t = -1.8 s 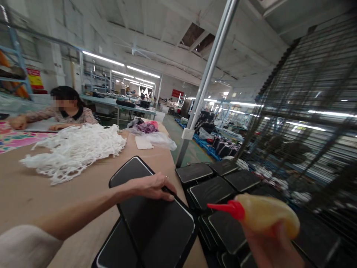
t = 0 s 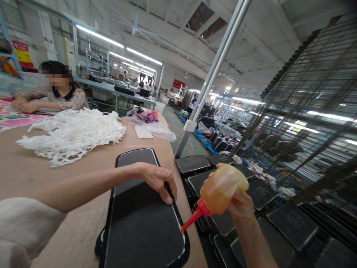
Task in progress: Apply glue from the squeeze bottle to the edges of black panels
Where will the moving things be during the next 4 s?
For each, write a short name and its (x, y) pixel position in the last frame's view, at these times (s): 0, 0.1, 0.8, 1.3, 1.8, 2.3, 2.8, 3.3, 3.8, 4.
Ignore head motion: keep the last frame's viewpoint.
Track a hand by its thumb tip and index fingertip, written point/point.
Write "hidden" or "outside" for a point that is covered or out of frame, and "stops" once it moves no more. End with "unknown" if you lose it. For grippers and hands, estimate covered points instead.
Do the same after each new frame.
black panel with white edge line: (143, 216) (143, 216) (141, 206) (139, 205) (136, 206) (135, 204) (131, 202) (128, 200) (127, 204) (126, 210)
glue squeeze bottle with red nozzle: (221, 190) (222, 190) (228, 196) (225, 198) (220, 199) (218, 205) (217, 208) (218, 211) (222, 218) (222, 218)
left hand: (174, 210)/(173, 210) (174, 208)/(173, 208) (165, 185)/(163, 187) (162, 183)/(156, 186) (160, 183)/(153, 186) (158, 181)/(151, 184) (155, 178)/(148, 181) (150, 176)/(144, 179) (151, 173)/(145, 179) (151, 174)/(147, 180)
right hand: (232, 188)/(218, 168) (234, 189)/(222, 167) (237, 198)/(242, 185) (233, 199)/(238, 189) (228, 200)/(233, 192) (226, 207)/(229, 196) (225, 210)/(229, 199) (225, 214)/(229, 202) (220, 221)/(232, 221) (227, 221)/(239, 217)

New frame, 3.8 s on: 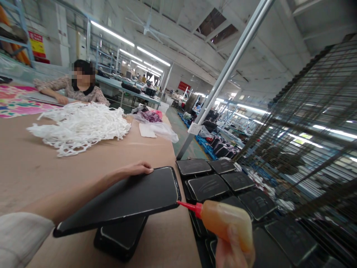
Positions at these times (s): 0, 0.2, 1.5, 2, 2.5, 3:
black panel with white edge line: (131, 199) (129, 205) (129, 215) (137, 212) (146, 205) (150, 201)
glue squeeze bottle with red nozzle: (224, 223) (224, 223) (212, 209) (211, 210) (211, 211) (211, 213)
left hand: (156, 171)/(149, 176) (156, 172)/(151, 178) (155, 172)/(153, 181) (156, 172)/(155, 178) (160, 171)/(157, 174) (158, 170)/(157, 173)
right hand: (222, 225)/(234, 227) (231, 225)/(241, 223) (219, 212)/(223, 209) (217, 211)/(222, 205) (209, 217)/(217, 212) (219, 215)/(224, 209)

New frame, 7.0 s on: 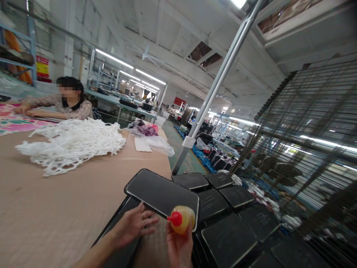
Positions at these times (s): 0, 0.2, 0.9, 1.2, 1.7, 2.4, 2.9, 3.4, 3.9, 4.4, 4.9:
black panel with white edge line: (162, 195) (162, 195) (143, 195) (131, 206) (128, 220) (124, 220) (122, 216) (124, 216) (128, 222) (131, 225) (138, 221)
glue squeeze bottle with red nozzle: (182, 220) (180, 220) (176, 242) (227, 221) (222, 219) (222, 231) (228, 239) (233, 249) (230, 248) (223, 244) (216, 240)
left hand: (144, 206)/(151, 209) (151, 209)/(154, 207) (157, 183)/(159, 182) (146, 190)/(151, 190) (143, 198)/(150, 198) (140, 198)/(146, 200) (139, 196)/(143, 200) (142, 196)/(146, 200) (147, 196)/(150, 200) (151, 194)/(153, 201) (155, 192)/(155, 200)
right hand: (191, 224)/(186, 215) (189, 221)/(183, 214) (189, 238)/(180, 229) (236, 223)/(233, 215) (229, 222)/(232, 209) (228, 238)/(233, 216) (235, 247)/(243, 234) (227, 257)/(234, 259) (221, 257)/(235, 252) (221, 253)/(236, 246) (218, 244)/(230, 238)

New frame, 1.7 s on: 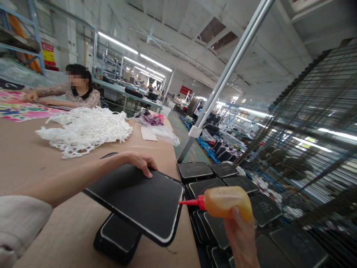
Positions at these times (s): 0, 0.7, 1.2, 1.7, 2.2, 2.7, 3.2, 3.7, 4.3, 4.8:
black panel with white edge line: (138, 197) (135, 197) (133, 194) (135, 195) (138, 200) (141, 202) (147, 199) (151, 197) (153, 195) (155, 192)
glue squeeze bottle with red nozzle: (225, 203) (224, 213) (230, 220) (233, 228) (230, 227) (225, 224) (218, 219) (214, 218) (208, 223) (200, 225)
left hand: (151, 180)/(157, 180) (148, 180)/(153, 182) (147, 178)/(151, 182) (150, 179)/(153, 182) (154, 179)/(157, 183) (158, 178)/(160, 184) (162, 176)/(161, 183) (163, 173)/(161, 181) (165, 171)/(161, 178) (165, 169)/(160, 175)
right hand: (232, 205)/(236, 194) (231, 218)/(236, 201) (237, 226)/(244, 217) (227, 234)/(234, 236) (222, 234)/(235, 231) (223, 231)/(237, 226) (220, 223)/(232, 219) (213, 223)/(225, 214) (215, 223)/(218, 217) unknown

